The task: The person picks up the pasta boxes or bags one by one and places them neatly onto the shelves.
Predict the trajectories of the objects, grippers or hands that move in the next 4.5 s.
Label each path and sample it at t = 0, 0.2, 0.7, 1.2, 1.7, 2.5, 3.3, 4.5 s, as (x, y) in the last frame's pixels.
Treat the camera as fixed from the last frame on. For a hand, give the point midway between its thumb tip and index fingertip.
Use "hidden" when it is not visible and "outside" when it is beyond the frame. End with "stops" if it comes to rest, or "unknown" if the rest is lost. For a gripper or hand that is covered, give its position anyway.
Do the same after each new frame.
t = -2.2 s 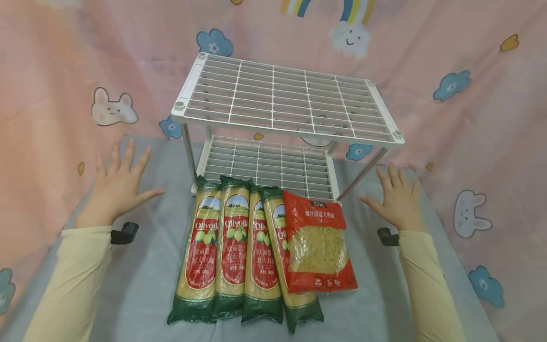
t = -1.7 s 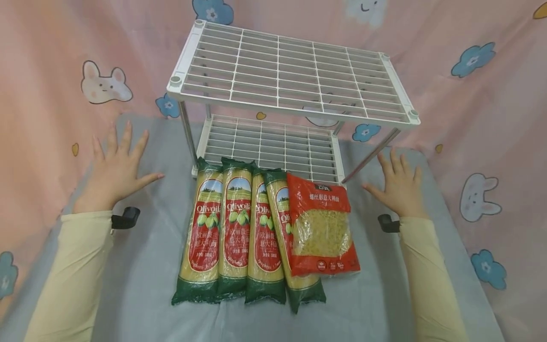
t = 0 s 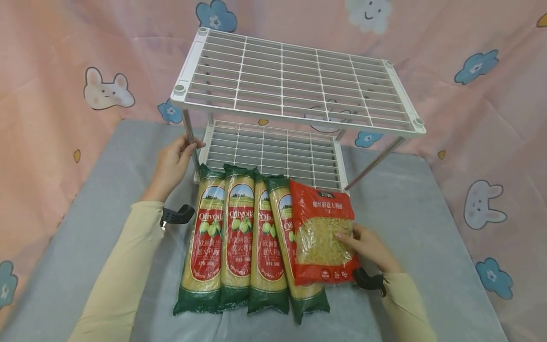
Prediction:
red bag of fusilli: (323, 234) (323, 233) (324, 233) (330, 233) (332, 232) (335, 230) (345, 219) (335, 181)
right hand: (345, 232) (343, 234) (342, 231) (347, 226) (350, 221) (353, 217) (367, 201) (364, 148)

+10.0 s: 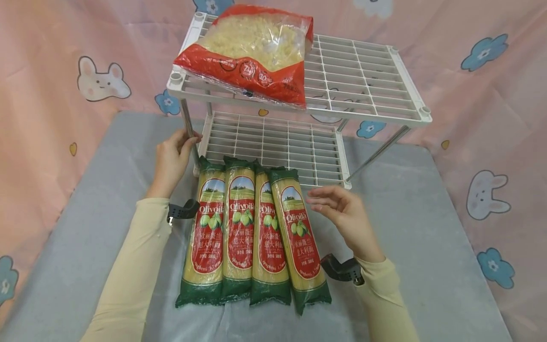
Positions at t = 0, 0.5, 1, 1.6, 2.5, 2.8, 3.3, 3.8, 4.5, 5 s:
right hand: (320, 199) (318, 206) (319, 218) (320, 226) (313, 231) (312, 231) (312, 232) (314, 233) (314, 235) (319, 235)

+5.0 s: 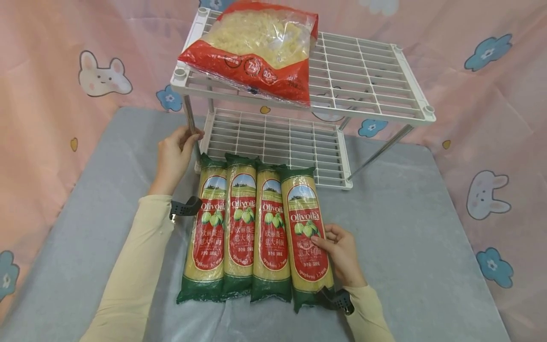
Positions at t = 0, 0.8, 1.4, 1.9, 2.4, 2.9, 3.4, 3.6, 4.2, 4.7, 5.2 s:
green Olivoilà spaghetti pack: (307, 237) (330, 236) (351, 228) (359, 214) (367, 187) (371, 155) (368, 133) (367, 123) (365, 79) (356, 51) (350, 66)
right hand: (320, 234) (347, 234) (370, 228) (380, 220) (389, 193) (393, 160) (390, 133) (388, 124) (385, 71) (371, 45) (365, 58)

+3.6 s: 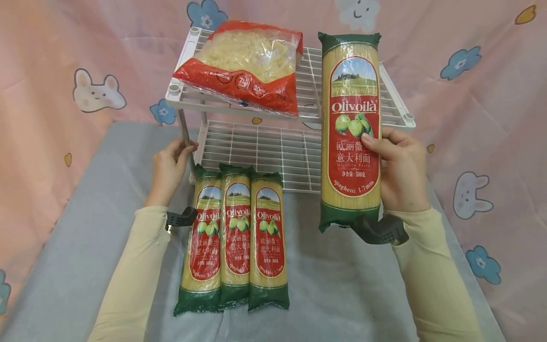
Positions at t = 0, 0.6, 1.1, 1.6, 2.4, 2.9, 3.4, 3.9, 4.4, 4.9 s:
green Olivoilà spaghetti pack: (350, 130) (347, 90) (338, 65) (334, 78) (330, 77) (332, 80) stops
right hand: (370, 130) (365, 83) (351, 60) (347, 71) (340, 72) (346, 81) (359, 87) (375, 110) (373, 139) (349, 171)

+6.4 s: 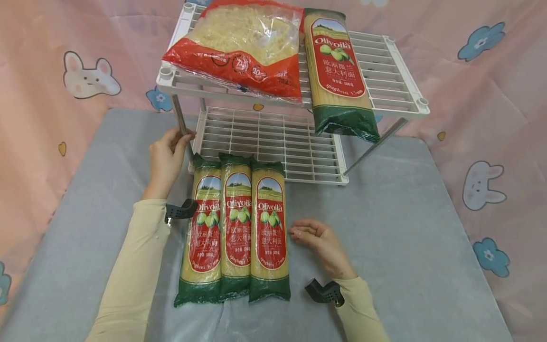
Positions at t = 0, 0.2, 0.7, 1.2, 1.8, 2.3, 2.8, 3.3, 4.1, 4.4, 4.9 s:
green Olivoilà spaghetti pack: (269, 231) (269, 231) (269, 231) (269, 231) (271, 231) (272, 232) (272, 232) (274, 234) (286, 237) (303, 240) (340, 240)
right hand: (302, 228) (300, 231) (295, 235) (288, 238) (289, 237) (287, 239) (285, 239) (286, 239) (298, 244) (313, 245) (352, 244)

